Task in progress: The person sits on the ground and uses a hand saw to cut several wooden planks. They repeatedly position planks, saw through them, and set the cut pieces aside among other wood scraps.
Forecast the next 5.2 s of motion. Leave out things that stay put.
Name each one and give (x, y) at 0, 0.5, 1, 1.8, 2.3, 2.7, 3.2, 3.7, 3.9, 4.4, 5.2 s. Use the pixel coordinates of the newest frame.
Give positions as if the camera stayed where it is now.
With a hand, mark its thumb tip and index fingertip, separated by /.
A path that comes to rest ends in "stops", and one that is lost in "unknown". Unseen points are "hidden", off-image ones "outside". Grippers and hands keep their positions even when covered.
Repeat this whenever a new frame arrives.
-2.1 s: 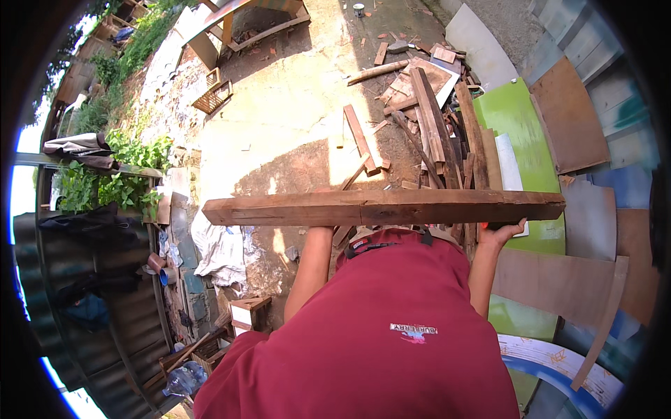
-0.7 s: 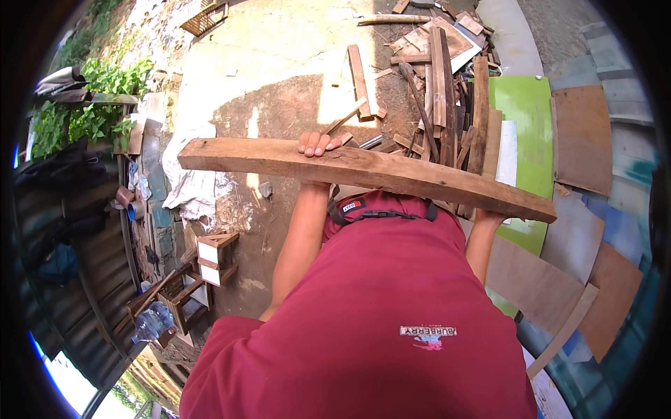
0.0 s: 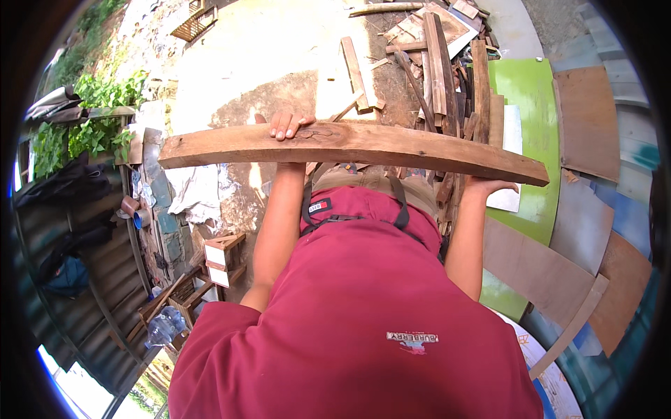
long wooden plank: (362, 144) (377, 172) (392, 146) (393, 147) (393, 144) (397, 147) (403, 140) (411, 131) (409, 124) (397, 108) (411, 112)
hand saw with orange handle: hidden (446, 195) (442, 163) (410, 155) (399, 161) (402, 149) (394, 149) (401, 161) (412, 166) (425, 164) (430, 160)
left hand: (257, 113)/(269, 137) (316, 156)/(327, 156) (322, 156)/(336, 149) (356, 149)/(358, 159) (371, 156)/(364, 140) (372, 157)/(364, 143) (370, 152)/(361, 139) (380, 146)/(370, 131) (384, 133)/(378, 118) (390, 118)/(386, 99) (390, 116)/(388, 103)
right hand: (523, 192)/(506, 152) (479, 181)/(469, 183) (463, 149)/(455, 157) (404, 175)/(407, 181) (396, 179)/(399, 184) (397, 163)/(401, 167) (381, 167)/(392, 171) (392, 169)/(398, 172) (404, 171)/(404, 175) (415, 172)/(414, 171) (413, 176)/(413, 174)

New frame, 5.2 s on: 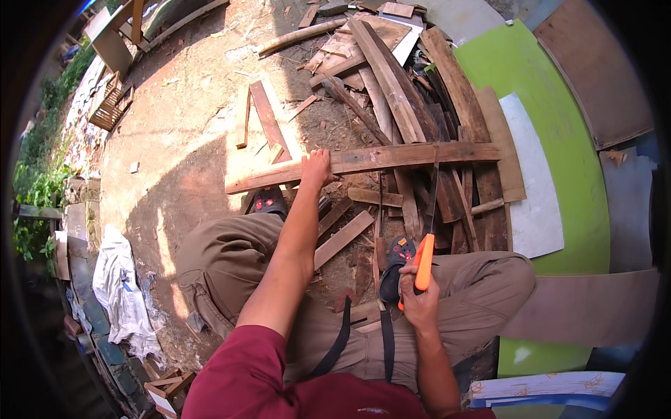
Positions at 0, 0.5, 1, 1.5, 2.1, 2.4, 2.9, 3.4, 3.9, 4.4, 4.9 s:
long wooden plank: (365, 159) (367, 159) (373, 154) (390, 155) (402, 156) (418, 144) (423, 151) (410, 156) (414, 156) (399, 156) (395, 159)
hand saw with orange handle: (429, 230) (416, 221) (416, 222) (413, 225) (424, 234) (438, 223) (444, 225) (424, 233) (419, 234) (429, 226) (426, 225)
short dark wooden plank: (332, 217) (332, 217) (332, 217) (332, 217) (332, 217) (332, 217) (332, 217) (332, 217) (332, 217) (332, 217) (319, 238)
left hand: (334, 176)/(326, 156) (348, 181)/(334, 155) (350, 168)/(341, 143) (353, 173)/(341, 143) (362, 173)/(363, 145) (378, 164)/(373, 136) (385, 174)/(378, 145) (339, 200)/(325, 182) (338, 183)/(323, 173) (355, 189)/(347, 178) (328, 247)/(312, 229)
right hand: (403, 277)/(402, 271) (395, 279)/(394, 272) (396, 276)/(392, 271) (387, 269)/(386, 265) (397, 275)/(395, 269) (400, 290)/(401, 274) (410, 282)/(408, 269) (393, 282)/(395, 276) (397, 271)/(400, 269) (405, 269)/(410, 267) (396, 265)/(400, 266)

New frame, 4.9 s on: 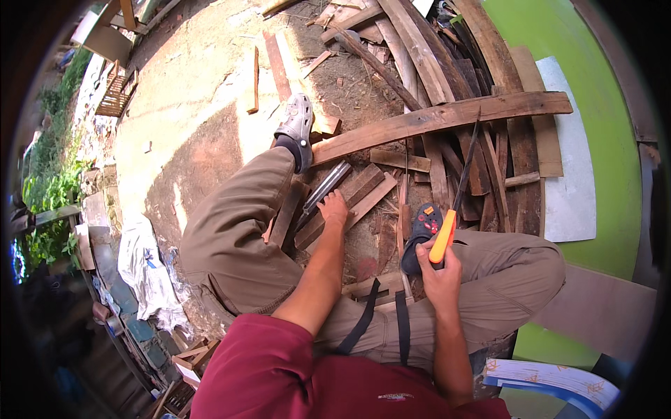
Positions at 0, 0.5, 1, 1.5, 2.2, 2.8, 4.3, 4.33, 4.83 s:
hand saw with orange handle: (456, 204) (460, 205) (429, 212) (434, 206) (434, 210) (434, 204) (418, 190) (417, 186) (424, 192)
short dark wooden plank: (342, 204) (374, 165) (269, 77) (315, 105) (341, 144) (367, 218) stops
left hand: (352, 212)/(335, 193) (377, 158)/(378, 161) (234, 18)/(290, 17) (310, 57)/(308, 72) (333, 107)/(336, 113) (369, 150)/(354, 138) (388, 148)/(385, 127) stops
right hand: (420, 248)/(425, 248) (430, 242)/(429, 245) (422, 241)/(414, 245) (432, 236)/(421, 240) (434, 237)/(422, 242) (414, 256)/(426, 247) (410, 237)/(414, 248) (411, 231)/(414, 242) (419, 239)/(419, 243)

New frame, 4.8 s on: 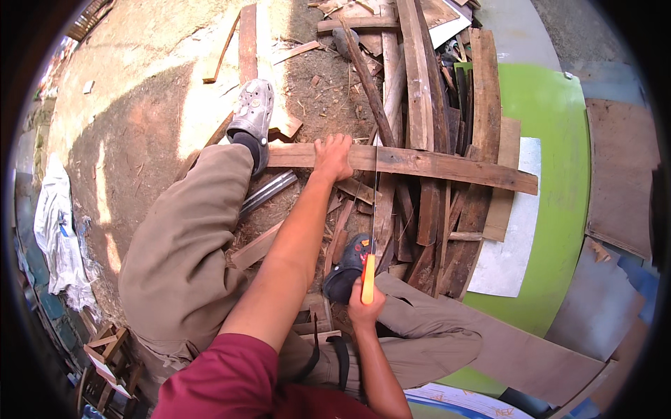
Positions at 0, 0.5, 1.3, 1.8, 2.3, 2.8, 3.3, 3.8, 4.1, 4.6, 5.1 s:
long wooden plank: (390, 159) (391, 161) (391, 163) (392, 161) (394, 161) (407, 146) stops
hand saw with orange handle: (372, 230) (377, 191) (378, 184) (374, 179) (390, 171) (414, 208) (397, 215) (391, 215) (387, 197) (372, 187) (364, 216)
machete with wooden handle: (344, 215) (344, 215) (344, 215) (344, 215) (344, 215) (346, 212) (360, 193) (358, 192) (344, 198) (331, 162) (487, 220)
left hand: (343, 164)/(348, 144) (342, 164)/(347, 146) (343, 165)/(349, 147) (341, 163)/(348, 147) (343, 162)/(351, 142) (350, 244)/(333, 227) (360, 227)/(349, 219) (364, 224)/(361, 227) (340, 228)/(327, 230) (322, 194)/(289, 205) (444, 259)/(422, 235)
right hand: (358, 277)/(356, 280) (363, 234)/(363, 240) (362, 231)/(361, 233) (362, 226)/(363, 226) (381, 201)/(381, 204) (394, 256)/(394, 257) (382, 268)/(387, 271) (379, 265)/(381, 265) (359, 252)/(367, 247) (350, 229)/(360, 226) (461, 244)/(436, 242)

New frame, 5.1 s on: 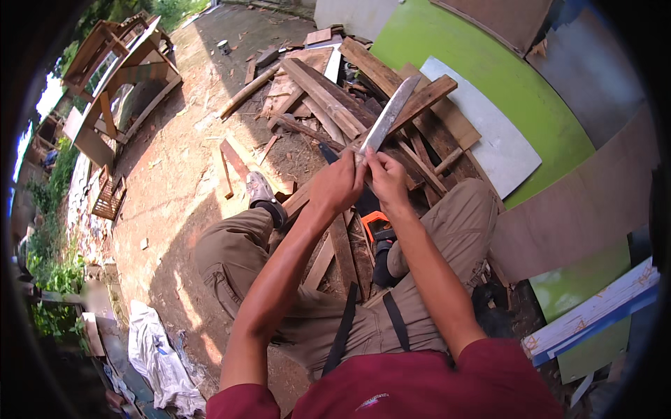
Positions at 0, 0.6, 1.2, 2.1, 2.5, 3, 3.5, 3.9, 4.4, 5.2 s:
hand saw with orange handle: (365, 204) (365, 204) (365, 204) (365, 204) (365, 204) (354, 197) (361, 200) (351, 202) (442, 110) (460, 199)
machete with wooden handle: (383, 124) (521, 223) (454, 245) (472, 234) hidden hidden hidden hidden hidden hidden
left hand: (362, 162)/(347, 165) (466, 191)/(466, 181) (435, 215)/(430, 207) (436, 208)/(429, 202) (339, 144)/(327, 143) (293, 205)/(283, 200) (303, 199)/(293, 191) (292, 197)/(282, 191) (322, 170)/(312, 164) (311, 186)/(301, 176)
right hand: (368, 147)/(358, 161) (507, 234)/(500, 236) (442, 257)/(452, 256) (484, 238)/(490, 236) (446, 136)/(447, 135) (375, 212)/(384, 209) (376, 249)/(380, 232) (368, 247)/(373, 238) (449, 138)/(462, 140) (444, 241)/(452, 230)

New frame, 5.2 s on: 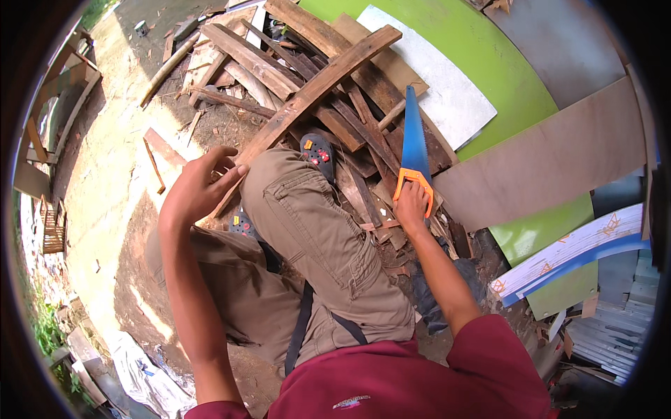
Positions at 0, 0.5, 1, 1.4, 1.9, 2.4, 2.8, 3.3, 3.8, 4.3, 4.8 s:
hand saw with orange handle: (414, 155) (381, 180) stops
machete with wooden handle: hidden hidden hidden hidden hidden (421, 199) (421, 199) (417, 203) (405, 235) (402, 237) (393, 251)
claw hammer with wooden handle: (392, 114) (392, 115) (388, 128) (389, 122) (398, 122) (463, 146) (413, 268) (406, 279) stops
left hand: (245, 167)/(233, 155) (297, 133)/(288, 121) (318, 118)/(306, 111) (331, 113)/(319, 110) (328, 116)/(320, 111) (339, 108)/(333, 102) (333, 110)/(328, 108) (361, 140)/(356, 129) (355, 143)/(345, 131) (351, 144)/(340, 134) (352, 149)/(340, 136)
right hand: (400, 199)/(407, 187) (381, 137)/(382, 133) (389, 126)/(390, 127) (394, 124)/(393, 118) (404, 122)/(406, 119) (457, 164)/(464, 177) (409, 282)/(416, 275) (405, 235)/(419, 229) (403, 250)/(410, 246) (397, 260)/(405, 258) (380, 283)/(391, 272)

